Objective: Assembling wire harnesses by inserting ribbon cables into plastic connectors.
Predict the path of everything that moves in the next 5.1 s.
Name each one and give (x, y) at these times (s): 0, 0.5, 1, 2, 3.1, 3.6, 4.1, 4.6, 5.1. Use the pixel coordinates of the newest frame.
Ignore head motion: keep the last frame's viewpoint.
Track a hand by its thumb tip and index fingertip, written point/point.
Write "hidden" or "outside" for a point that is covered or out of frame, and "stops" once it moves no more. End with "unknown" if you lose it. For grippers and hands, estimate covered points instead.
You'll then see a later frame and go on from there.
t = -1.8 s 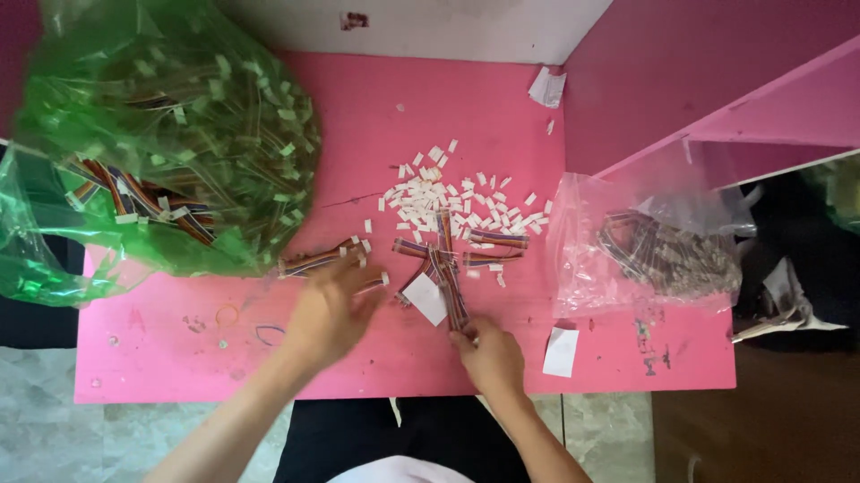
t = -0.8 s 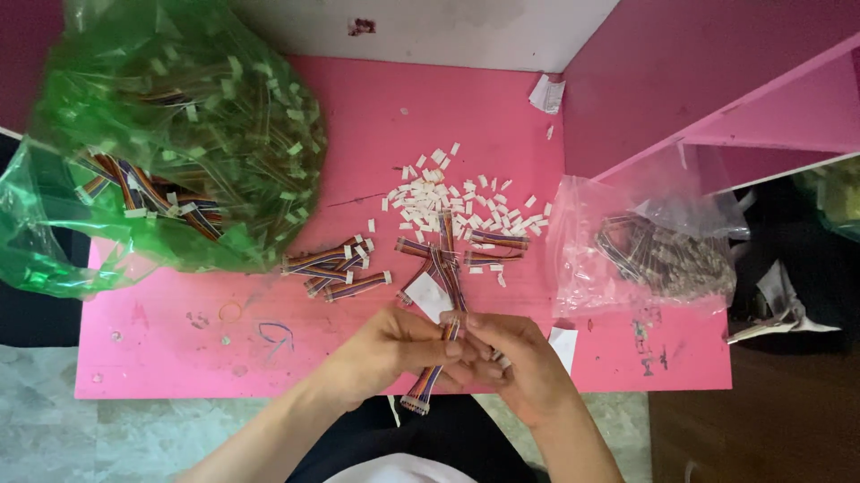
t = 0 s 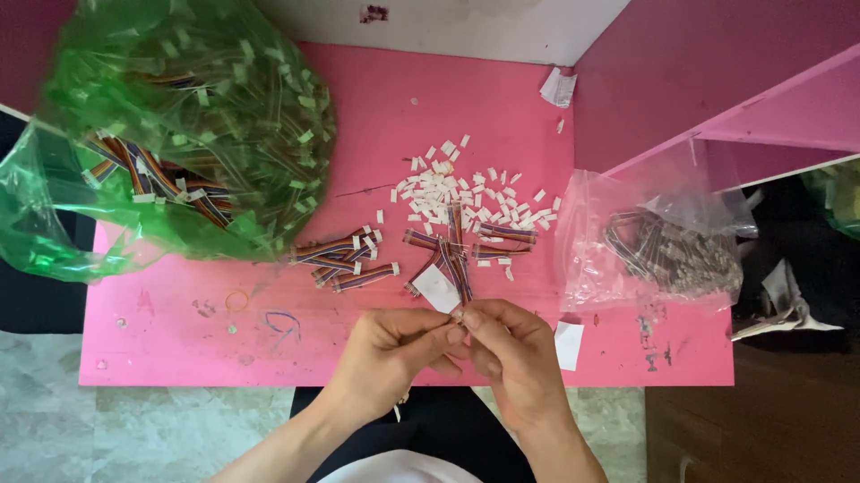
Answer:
multicolored ribbon cable: (427, 360) (418, 360) (431, 353) (417, 368) (422, 361) (427, 346) (419, 347) (438, 333) (426, 329)
small white plastic connector: hidden (490, 338) (466, 327) (462, 353) (460, 358) (455, 343) (455, 336) (457, 325) (447, 329)
left hand: (451, 333)/(465, 338) (443, 328)/(464, 339) (438, 349)/(454, 358) (445, 360)/(450, 376) (445, 355)/(442, 370) (442, 352)/(430, 369) (431, 321)/(440, 340) (435, 322)/(437, 333) (437, 336)/(434, 345)
right hand: (476, 317)/(464, 316) (503, 316)/(460, 289) (483, 333)/(460, 313) (481, 353)/(460, 347) (475, 358)/(460, 349) (457, 352)/(448, 341) (467, 339)/(454, 324) (470, 328)/(456, 315) (448, 335)/(441, 329)

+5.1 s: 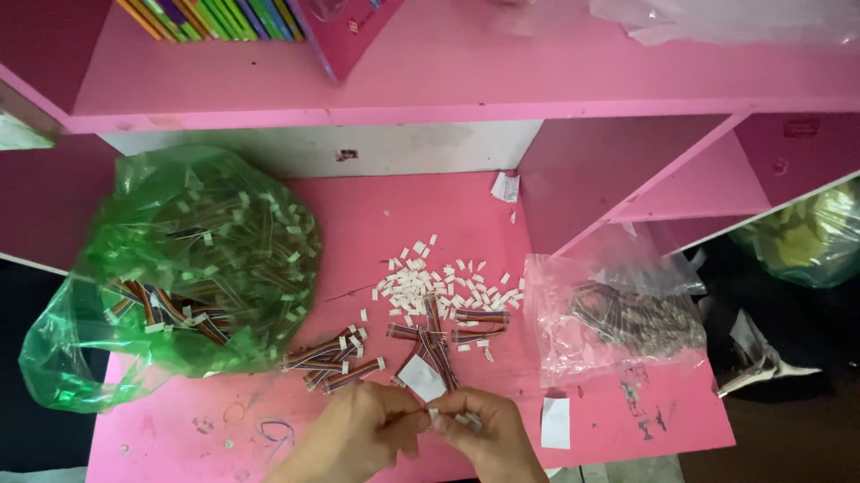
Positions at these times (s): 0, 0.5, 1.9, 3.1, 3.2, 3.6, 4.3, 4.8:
multicolored ribbon cable: (442, 362) (442, 362) (438, 356) (423, 429) (417, 425) (424, 392) (428, 418) (425, 422)
small white plastic connector: hidden hidden hidden hidden hidden (459, 372) (451, 412) (448, 416)
left hand: (420, 421)/(420, 431) (405, 423)/(410, 424) (446, 400)/(454, 407) (443, 389)/(460, 405) (441, 388)/(453, 403) (430, 387)/(445, 396) (433, 425)/(439, 442) (430, 427)/(426, 450)
right hand: (438, 421)/(431, 416) (429, 412)/(423, 404) (452, 415)/(446, 417) (457, 369)/(442, 373) (455, 369)/(439, 370) (466, 389)/(448, 355) (471, 415)/(450, 402) (468, 418)/(449, 403)

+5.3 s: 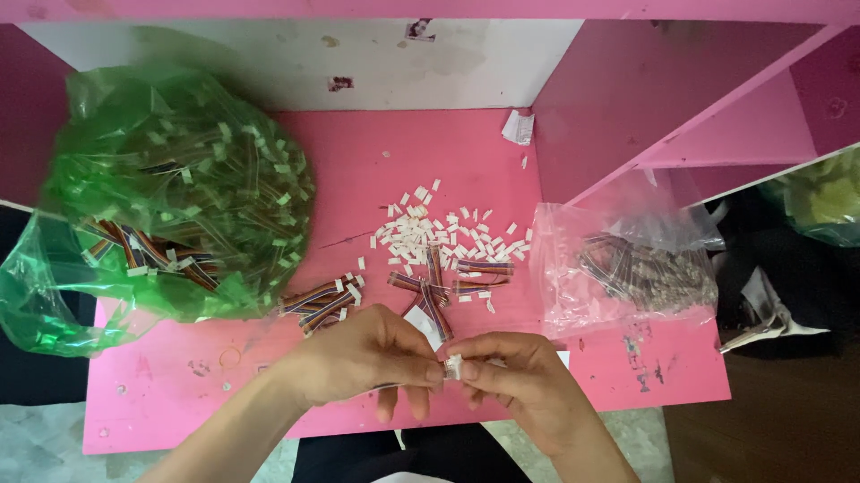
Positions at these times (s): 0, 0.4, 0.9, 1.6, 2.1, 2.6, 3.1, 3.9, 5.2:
multicolored ribbon cable: (408, 381) (419, 372) (422, 359) (418, 357) (400, 353) (353, 324) hidden hidden hidden
multicolored ribbon cable: (435, 310) (435, 310) (435, 310) (435, 310) (435, 310) (435, 312) (440, 311) (421, 347) (410, 390)
small white plastic connector: (454, 366) (449, 364) (446, 358) (441, 355) (423, 354) hidden hidden hidden hidden
left hand: (435, 376)/(431, 392) (430, 372)/(424, 388) (437, 367)/(425, 385) (421, 375)/(415, 381) (401, 365)/(404, 368) (373, 321)/(374, 306) (440, 344)/(449, 339) (438, 350)/(449, 357) (423, 391)/(432, 405)
right hand: (469, 368)/(452, 353) (454, 369)/(445, 359) (451, 364)/(444, 357) (447, 364)/(438, 352) (432, 359)/(422, 349) (443, 337)/(455, 335) (450, 356)/(441, 362) (460, 329)/(448, 327) (454, 378)/(439, 380)

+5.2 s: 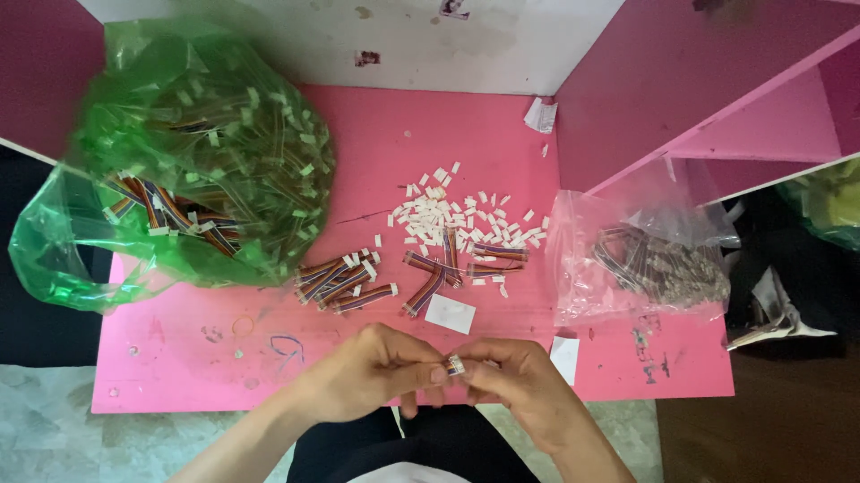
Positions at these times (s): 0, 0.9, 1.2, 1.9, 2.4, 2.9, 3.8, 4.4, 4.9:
multicolored ribbon cable: (438, 369) (398, 383) (421, 377) (426, 348) (425, 350) (419, 346) hidden hidden hidden
multicolored ribbon cable: (423, 293) (423, 293) (423, 293) (423, 293) (423, 293) (423, 293) (423, 293) (499, 295) (537, 277)
small white plastic connector: (457, 364) (458, 370) (455, 366) (452, 348) (447, 346) (442, 346) hidden hidden hidden
left hand: (438, 374)/(444, 388) (433, 373)/(434, 390) (434, 373)/(435, 388) (442, 352)/(430, 370) (436, 352)/(429, 366) (423, 356)/(419, 363) (407, 320)/(403, 305) (440, 283)/(442, 288) (481, 327)/(493, 328)
right hand: (466, 364)/(449, 365) (474, 367)/(457, 363) (472, 360)/(456, 357) (460, 352)/(451, 345) (455, 351)/(447, 342) (448, 351)/(439, 343) (466, 337)/(459, 340) (468, 331)/(457, 338) (475, 342)/(474, 358)

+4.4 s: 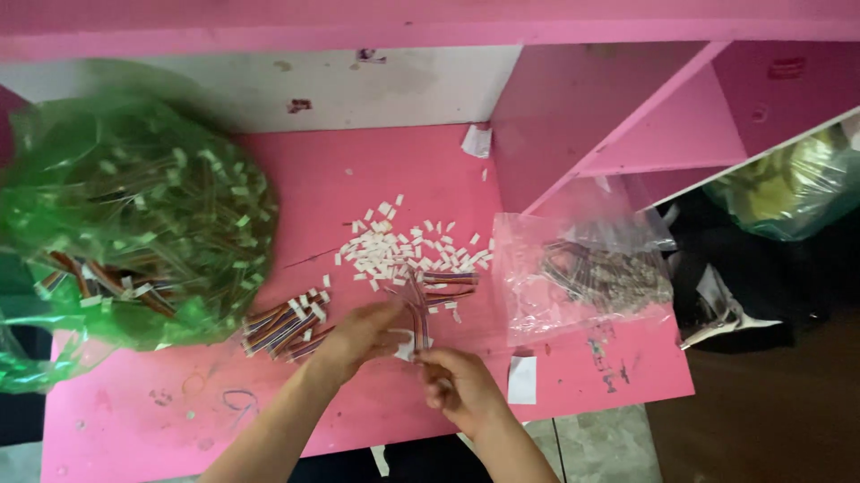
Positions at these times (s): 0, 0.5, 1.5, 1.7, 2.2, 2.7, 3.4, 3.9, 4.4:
multicolored ribbon cable: (419, 319) (430, 307) (125, 309) (105, 305) (133, 332) (214, 285) (218, 332) (217, 338) (213, 322)
small white plastic connector: hidden hidden hidden hidden hidden hidden hidden (375, 384) (366, 368)
left hand: (399, 309)/(405, 312) (434, 349)/(448, 349) (355, 348)/(377, 362) (352, 343)/(373, 357) (350, 349)/(367, 367) (352, 321)/(370, 325) (341, 381)/(354, 398) (345, 391)/(355, 405) (324, 374)/(331, 391)
right hand: (429, 353)/(419, 361) (432, 365)/(432, 381) (394, 329)/(384, 350) (394, 321)/(385, 349) (381, 327)/(364, 333) (405, 313)/(388, 278) (371, 392)/(352, 357) (371, 365)/(348, 344) (387, 368)/(372, 363)

